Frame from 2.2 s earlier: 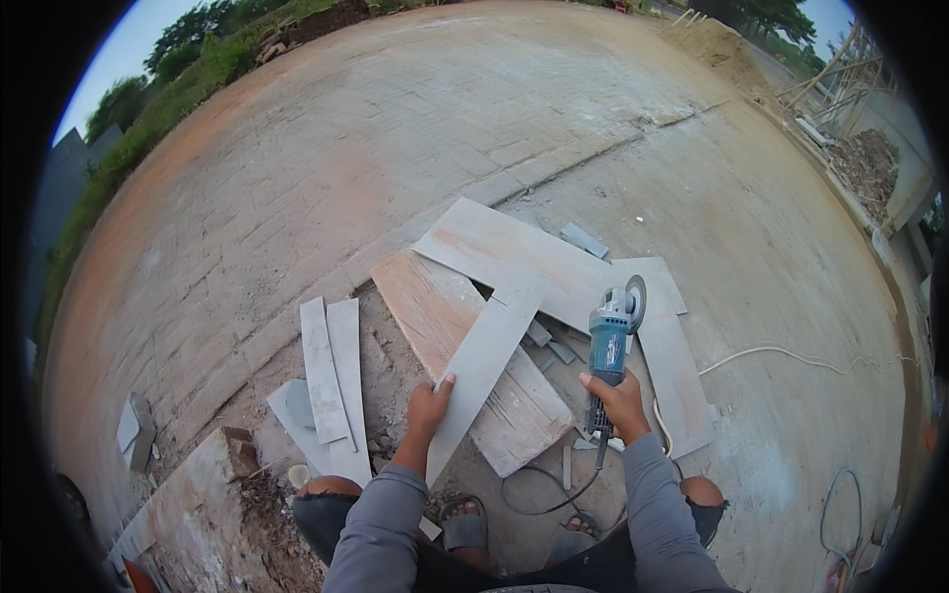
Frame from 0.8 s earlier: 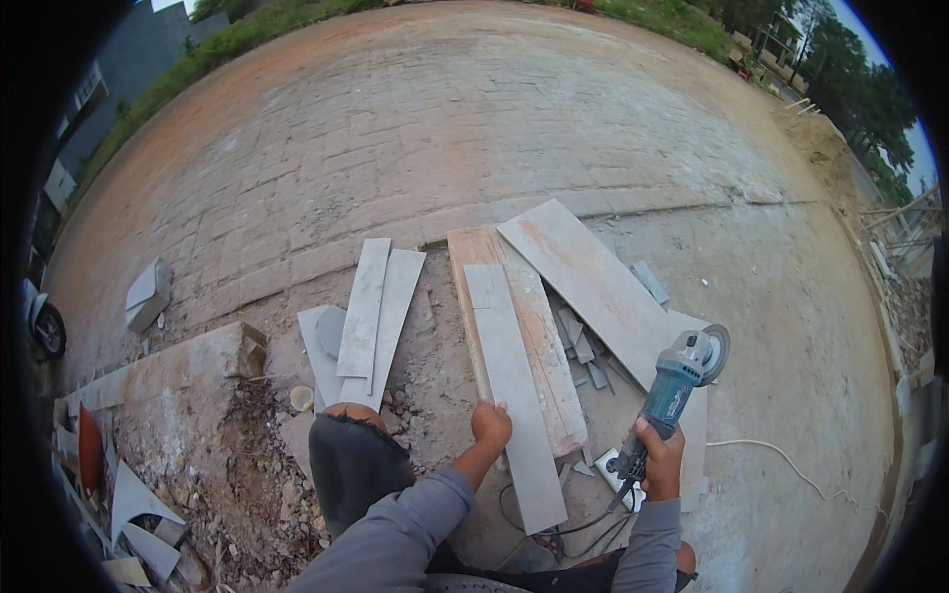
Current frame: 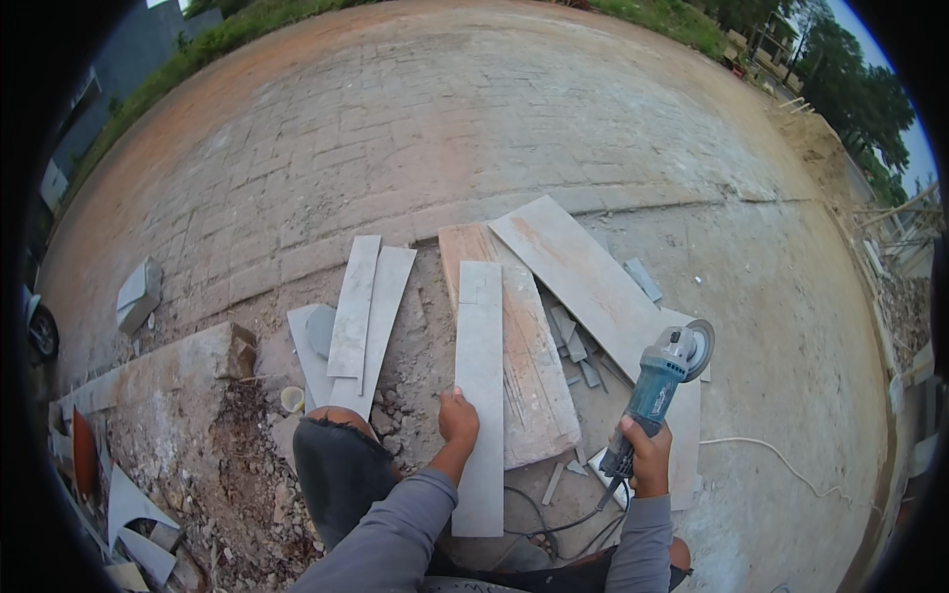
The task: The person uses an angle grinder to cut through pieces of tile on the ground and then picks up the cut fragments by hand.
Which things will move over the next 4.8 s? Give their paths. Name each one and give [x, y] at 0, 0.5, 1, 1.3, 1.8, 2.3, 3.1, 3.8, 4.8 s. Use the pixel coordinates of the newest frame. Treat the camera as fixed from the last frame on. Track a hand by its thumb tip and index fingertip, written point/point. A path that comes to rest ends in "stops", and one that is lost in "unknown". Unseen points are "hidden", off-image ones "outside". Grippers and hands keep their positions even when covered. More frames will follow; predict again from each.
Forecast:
teal angle grinder: [654, 390] [647, 386] [645, 387] [649, 388] [658, 392] [663, 400] [644, 386] [569, 321] [464, 284]
long grey marked tile strip: [479, 394] [499, 405] [491, 394] [491, 384] [489, 374] [505, 373] [517, 384] [508, 370] [508, 370]
left hand: [457, 391]/[455, 400] [475, 405]/[473, 417] [470, 388]/[466, 399] [464, 371]/[462, 382] [461, 358]/[459, 372] [477, 360]/[475, 371] [542, 534]/[562, 527] [493, 451]/[474, 427] [470, 299]/[466, 298]
right hand: [628, 420]/[632, 417] [621, 418]/[627, 414] [619, 420]/[626, 414] [624, 420]/[629, 417] [628, 428]/[636, 413] [633, 435]/[638, 429] [622, 432]/[623, 425] [544, 366]/[555, 352] [447, 317]/[473, 313]

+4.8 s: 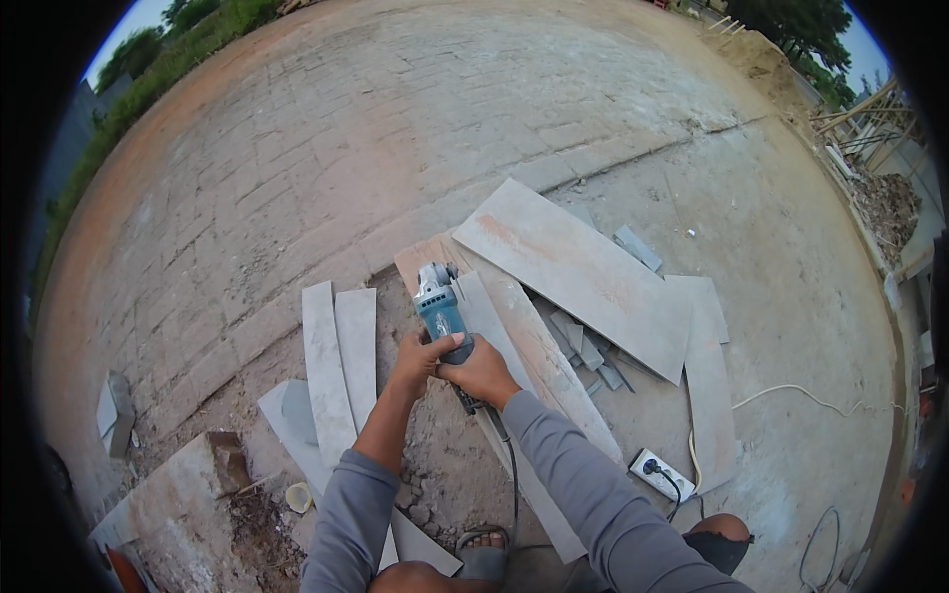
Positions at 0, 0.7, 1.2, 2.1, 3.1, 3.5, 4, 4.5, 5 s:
left hand: [456, 338]/[449, 332] [447, 328]/[444, 324] [447, 327]/[445, 324] [447, 325]/[444, 324] [516, 443]/[485, 417] stops

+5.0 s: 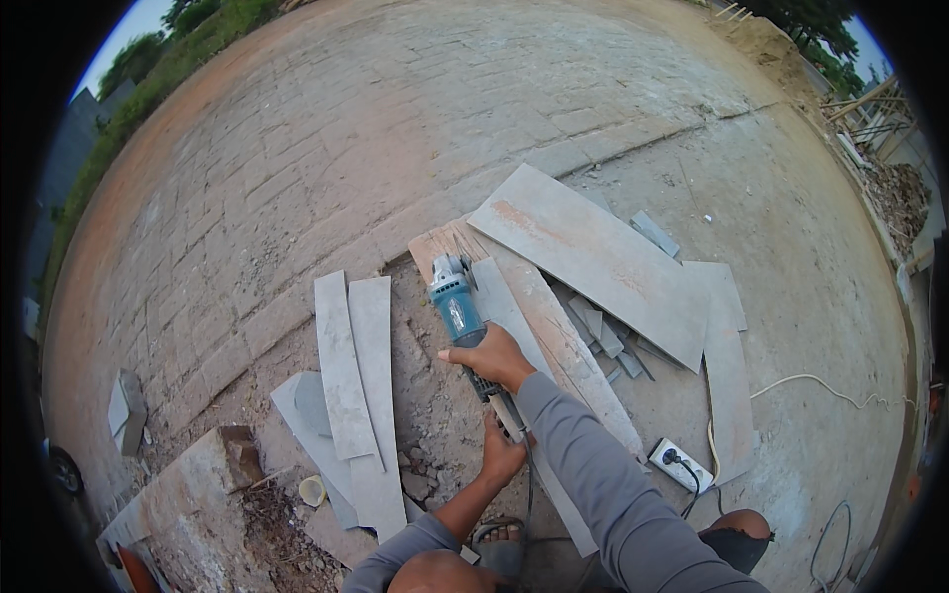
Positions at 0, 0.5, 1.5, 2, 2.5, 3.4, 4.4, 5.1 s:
teal angle grinder: [458, 313] [461, 316] [461, 319] [463, 322] [463, 324] [467, 328] stops
right hand: [446, 357]/[476, 340] [447, 360]/[477, 344] [451, 363]/[478, 348] [452, 365]/[479, 351] [453, 367]/[480, 353] [454, 371]/[481, 356] [456, 375]/[487, 357] [457, 378]/[488, 359]

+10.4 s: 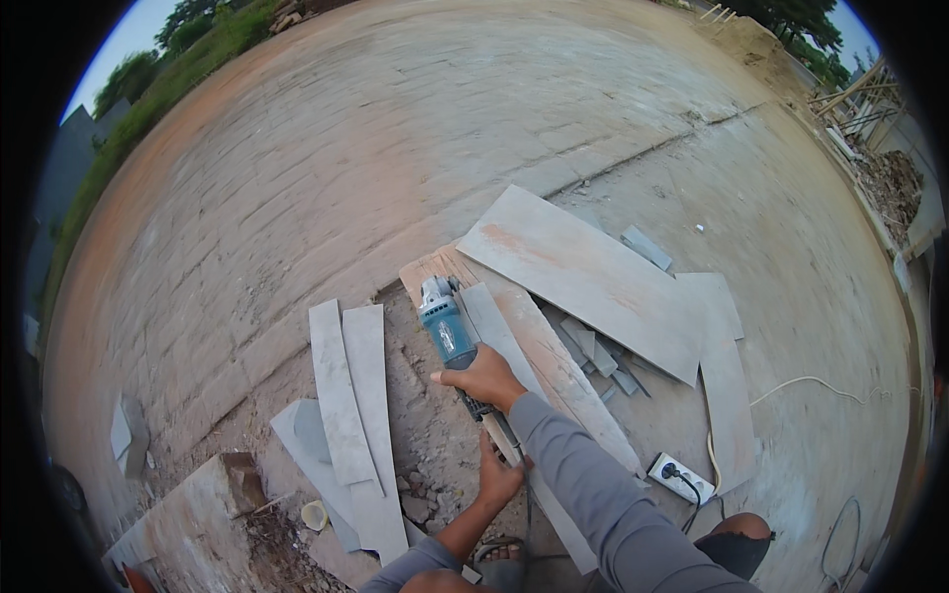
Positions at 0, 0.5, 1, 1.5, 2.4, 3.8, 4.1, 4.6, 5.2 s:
teal angle grinder: [449, 335] [450, 333] [451, 334] [453, 335] [508, 341] [687, 384] [674, 384] [665, 381] [559, 359]
long grey marked tile strip: [526, 385] [527, 386] [527, 387] [530, 386] [533, 441] [538, 454] [539, 450] [540, 457] [524, 448]
left hand: [531, 458]/[485, 428] [531, 457]/[487, 427] [530, 456]/[486, 426] [532, 456]/[488, 427] [541, 451]/[484, 426] [545, 457]/[486, 434] [528, 456]/[497, 439] [512, 435]/[491, 424] [478, 370]/[495, 379]
right hand: [438, 379]/[467, 359] [438, 377]/[472, 358] [438, 377]/[471, 359] [440, 376]/[472, 360] [495, 393]/[515, 376] [671, 432]/[674, 417] [659, 435]/[663, 416] [652, 434]/[656, 414] [543, 406]/[556, 388]

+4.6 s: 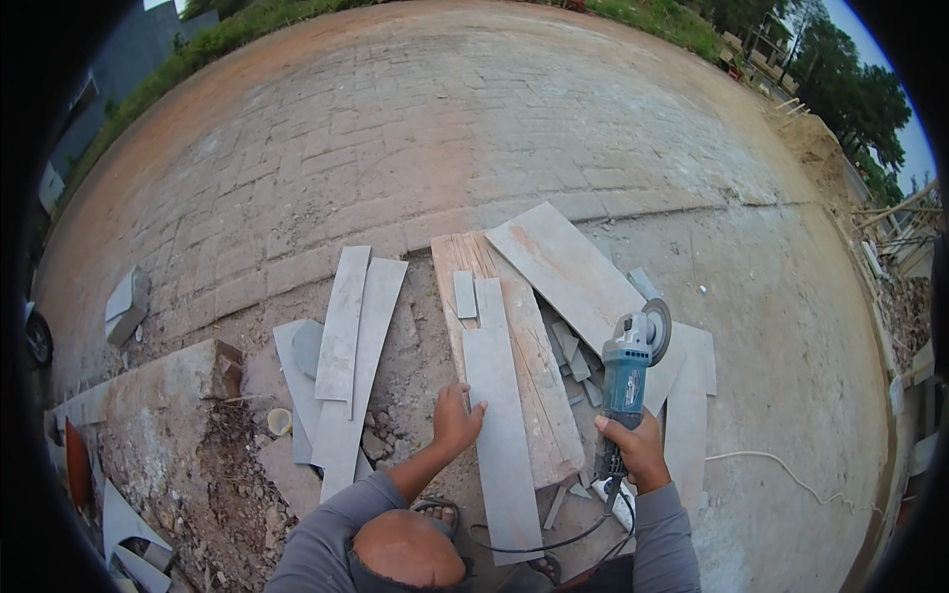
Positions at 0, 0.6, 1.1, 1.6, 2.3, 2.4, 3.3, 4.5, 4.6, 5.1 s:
teal angle grinder: [624, 381] [540, 339] [466, 310] stops
long grey marked tile strip: [500, 414] [489, 402] stops
left hand: [481, 405]/[466, 389] [470, 336]/[481, 353] [472, 327]/[469, 333] [446, 342]/[442, 341] [477, 398]/[463, 372] stops
right hand: [602, 422]/[610, 411] [515, 372]/[531, 365] [455, 345]/[476, 341] [447, 335]/[474, 335] [441, 335]/[474, 334] [440, 336]/[473, 335] [443, 335]/[473, 336] stops

